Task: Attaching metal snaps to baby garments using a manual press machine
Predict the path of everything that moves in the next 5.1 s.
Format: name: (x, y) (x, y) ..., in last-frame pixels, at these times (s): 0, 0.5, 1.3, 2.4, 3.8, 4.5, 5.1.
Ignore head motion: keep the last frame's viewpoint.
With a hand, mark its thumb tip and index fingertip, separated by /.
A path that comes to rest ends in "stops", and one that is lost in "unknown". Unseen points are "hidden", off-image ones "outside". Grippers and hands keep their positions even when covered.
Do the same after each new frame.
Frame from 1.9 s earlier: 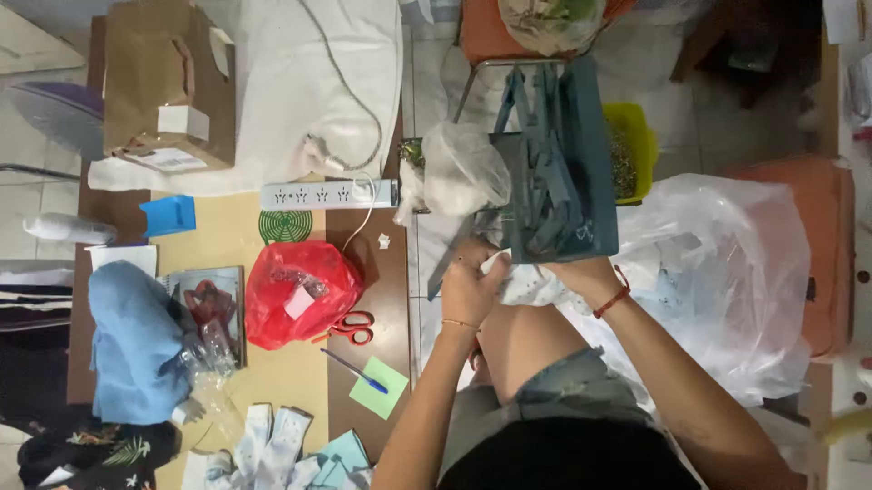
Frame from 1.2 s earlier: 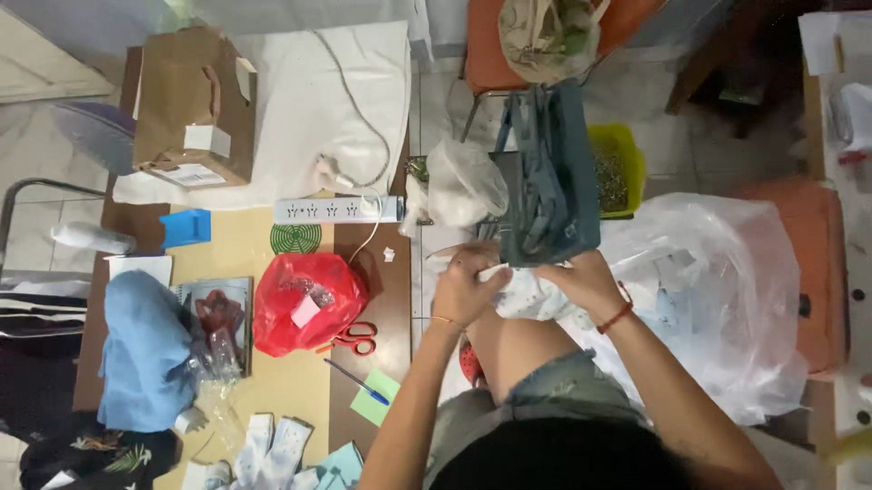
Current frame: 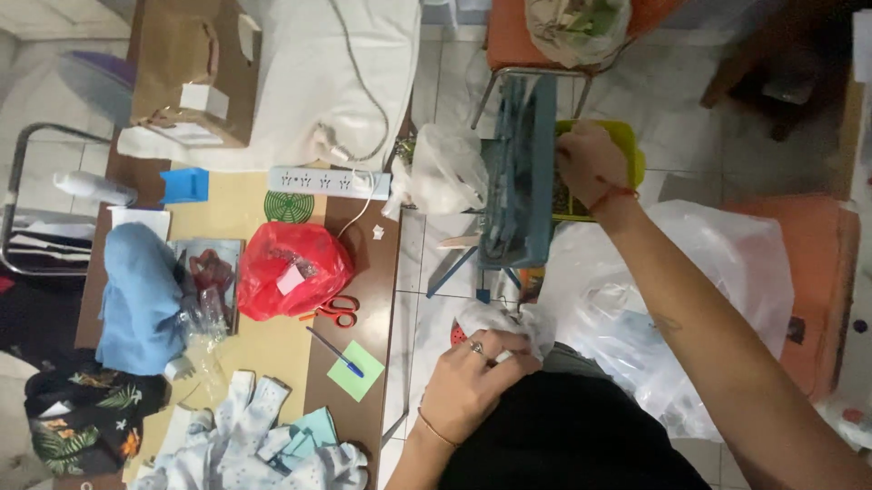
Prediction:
white baby garment with blue print: (501, 327) (502, 327) (491, 318) (488, 319) (469, 366) (456, 378) (461, 378)
left hand: (521, 364)/(534, 363) (509, 362)/(527, 363) (486, 349)/(509, 352) (480, 344)/(506, 343) (441, 408)/(449, 414) (428, 465)/(425, 469) (407, 436)/(425, 450)
right hand: (557, 152)/(557, 155) (553, 142)/(563, 149) (514, 265)/(505, 256) (563, 228)/(562, 233) (479, 390)/(467, 374) (459, 426)/(453, 414) (469, 446)/(475, 436)

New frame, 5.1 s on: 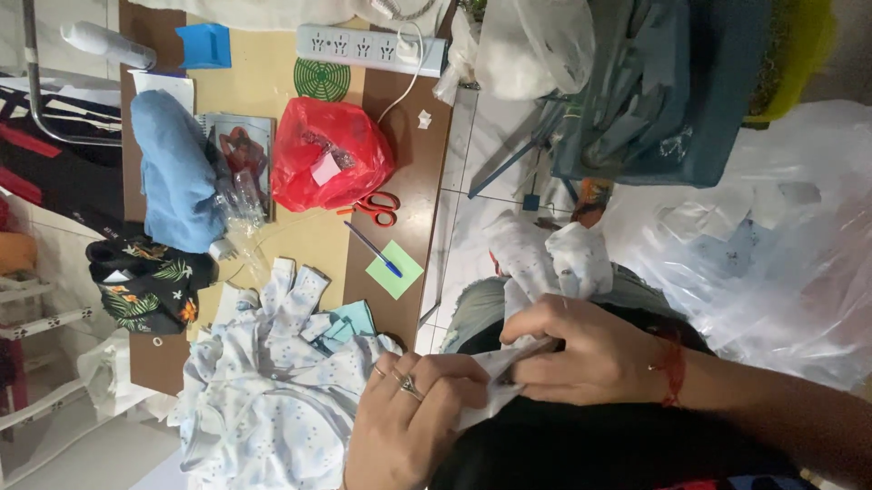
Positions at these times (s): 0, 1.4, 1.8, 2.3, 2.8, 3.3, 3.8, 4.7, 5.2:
white baby garment with blue print: (525, 313) (537, 261) (570, 229) (584, 215) (596, 204) (579, 202) (569, 275) (610, 255) (603, 245)
left hand: (457, 388)/(476, 399) (540, 289)/(538, 279) (563, 208)/(551, 208) (557, 157)/(550, 160) (555, 153)/(549, 159) (553, 158)/(551, 161) (555, 291)/(557, 278) (610, 309)/(597, 278) (582, 286)/(575, 272)
right hand: (522, 385)/(530, 374) (560, 278)/(549, 277) (577, 204)/(577, 206) (572, 146)/(580, 129) (589, 153)/(602, 137) (590, 173)/(597, 159) (580, 273)/(575, 260) (600, 295)/(604, 285) (726, 26)/(721, 1)

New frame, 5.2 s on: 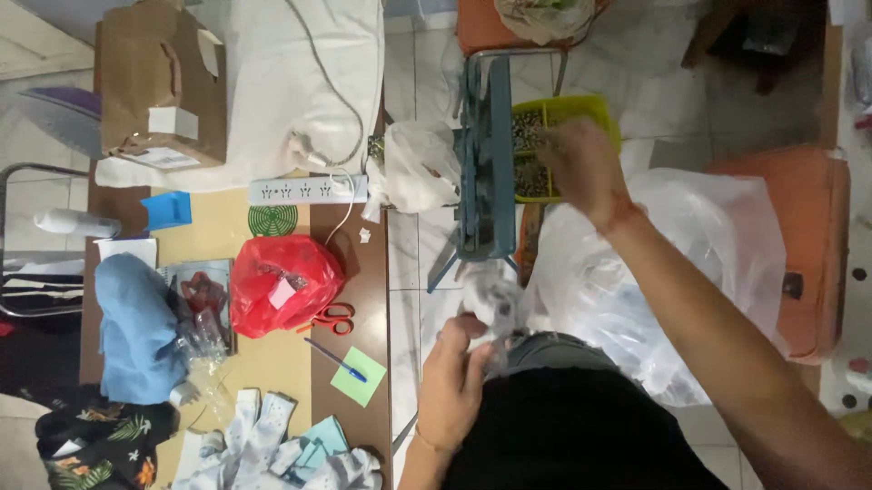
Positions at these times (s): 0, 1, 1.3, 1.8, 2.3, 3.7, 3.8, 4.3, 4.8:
white baby garment with blue print: (493, 310) (468, 330) (465, 330) (457, 341) (455, 340) (482, 360) (471, 370) stops
left hand: (483, 345)/(481, 336) (441, 365)/(454, 357) (442, 368)/(453, 359) (435, 372)/(447, 364) (434, 370)/(445, 363) (545, 428)/(529, 411) (561, 406)/(555, 373) (590, 403)/(584, 378) (579, 377)/(564, 371)
right hand: (540, 149)/(533, 135) (487, 251)/(481, 235) (567, 166)/(574, 187) (566, 167)/(572, 168) (491, 240)/(499, 242) (614, 378)/(590, 395) (610, 398)/(606, 375) (631, 388)/(623, 375) (652, 355)/(625, 369)

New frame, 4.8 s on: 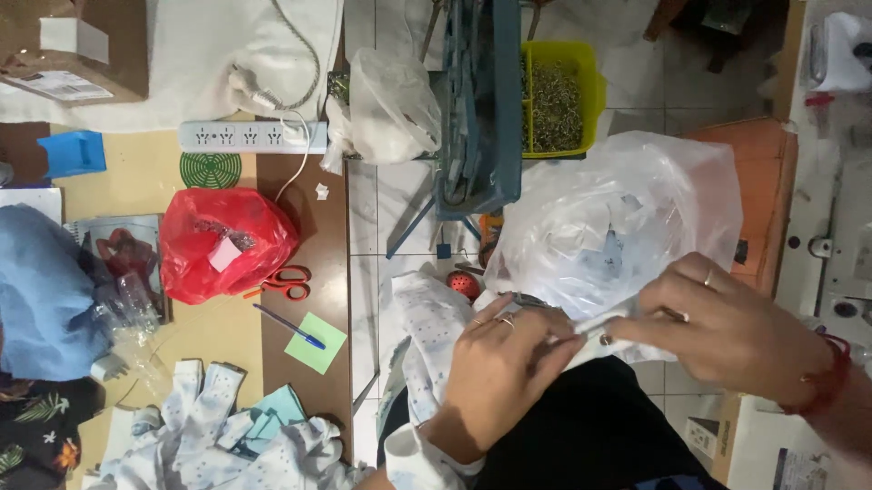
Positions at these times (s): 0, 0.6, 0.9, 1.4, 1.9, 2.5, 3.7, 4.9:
white baby garment with blue print: (450, 338) (449, 335) (445, 337) (440, 338) (438, 340) (440, 345) (426, 255) (376, 238)
left hand: (576, 340)/(559, 335) (585, 341)/(585, 331) (575, 337)/(577, 333) (561, 346)/(558, 339) (566, 345)/(571, 336) (569, 329)/(572, 318) (435, 205)/(431, 214) (437, 213)/(429, 211)
right hand: (645, 316)/(616, 331) (628, 342)/(619, 325) (634, 334)/(619, 312) (626, 335)/(626, 336) (629, 330)/(615, 335) (618, 346)/(621, 352) (446, 193)/(450, 170) (480, 201)/(478, 176)

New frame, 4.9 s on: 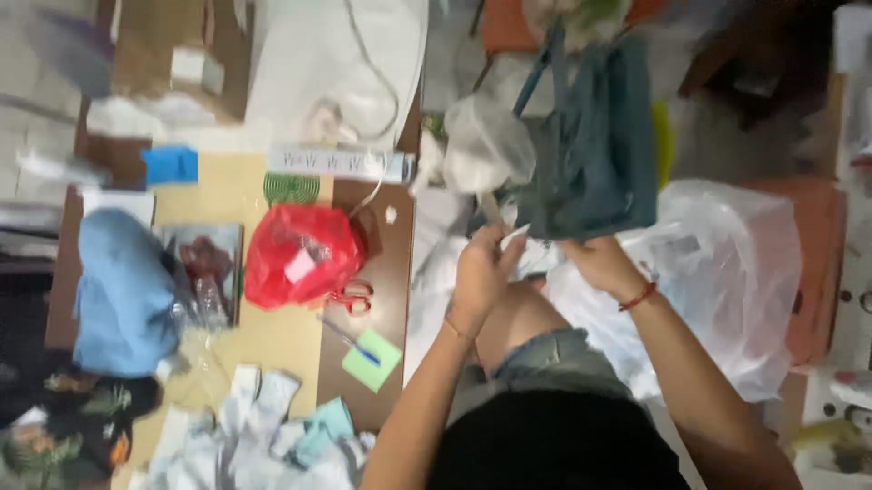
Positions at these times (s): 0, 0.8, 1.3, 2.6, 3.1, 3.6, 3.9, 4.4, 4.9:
white baby garment with blue print: (456, 259) (570, 299) (589, 302) (605, 305) (604, 311) (587, 309) stops
left hand: (522, 239)/(509, 237) (565, 279)/(557, 286) (603, 306)/(606, 297) (607, 307)/(582, 303) (619, 329)/(592, 321) (605, 325)/(582, 317) stops
right hand: (557, 230)/(554, 207) (601, 290)/(584, 264) (618, 304)/(610, 301) (615, 302)/(609, 298) (591, 121)/(592, 135) (592, 116)/(591, 128) (567, 209)/(568, 205) (545, 243)/(536, 230) (617, 156)/(606, 154)

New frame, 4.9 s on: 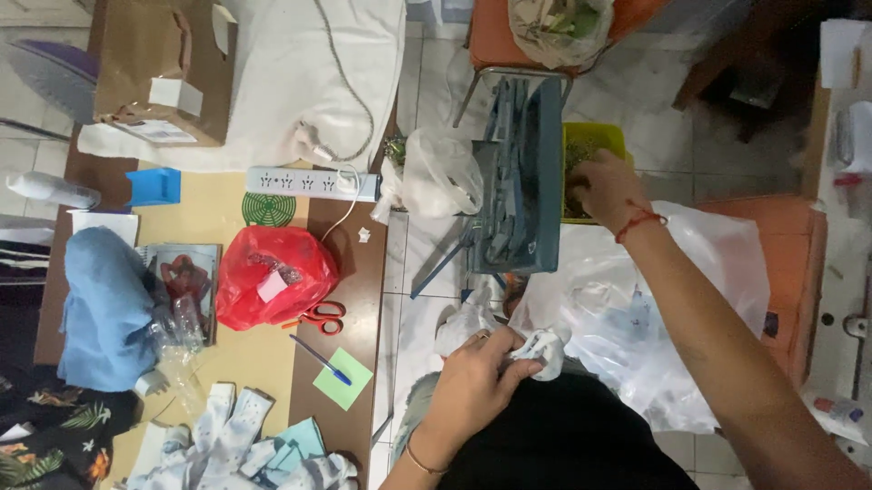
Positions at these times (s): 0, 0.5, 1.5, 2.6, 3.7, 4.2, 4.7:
white baby garment with blue print: (525, 346) (519, 347) (513, 352) (524, 356) (535, 363) (514, 402) (505, 390)
left hand: (538, 364)/(515, 353) (534, 363)/(512, 352) (527, 369)/(509, 357) (463, 365)/(448, 343) (409, 396)/(406, 399) outside/(482, 446) (499, 436)/(482, 438)
right hand: (579, 187)/(569, 183) (587, 188)/(585, 187) (517, 237)/(508, 226) (586, 400)/(584, 369) (736, 383)/(700, 342) (590, 448)/(613, 470) (564, 449)/(568, 450)

